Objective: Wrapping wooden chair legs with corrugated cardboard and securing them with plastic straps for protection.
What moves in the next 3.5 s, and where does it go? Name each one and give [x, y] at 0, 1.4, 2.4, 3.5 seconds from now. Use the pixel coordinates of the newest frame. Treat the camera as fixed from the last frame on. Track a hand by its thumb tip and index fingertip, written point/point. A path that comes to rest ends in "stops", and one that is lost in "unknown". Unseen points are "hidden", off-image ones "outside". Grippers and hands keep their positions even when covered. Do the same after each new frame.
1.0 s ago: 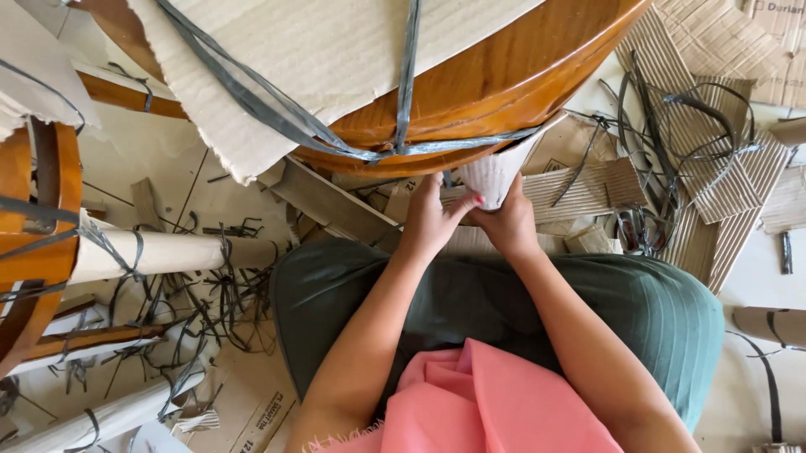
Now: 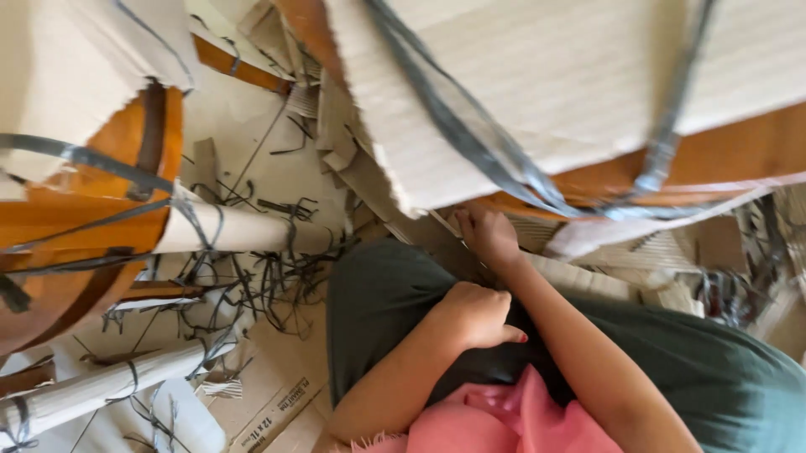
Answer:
thin black plastic strap: hidden [465, 219] [780, 295] [559, 211]
corrugated cardboard leg wrap: [611, 233] [611, 233] [611, 233] [602, 217]
left hand: [525, 334]/[498, 312] [410, 137]/[370, 115] [552, 271]/[555, 267] [571, 221]/[572, 217]
right hand: [459, 213]/[463, 215] [466, 216]/[464, 215] [771, 286]/[778, 278] [569, 204]/[603, 183]

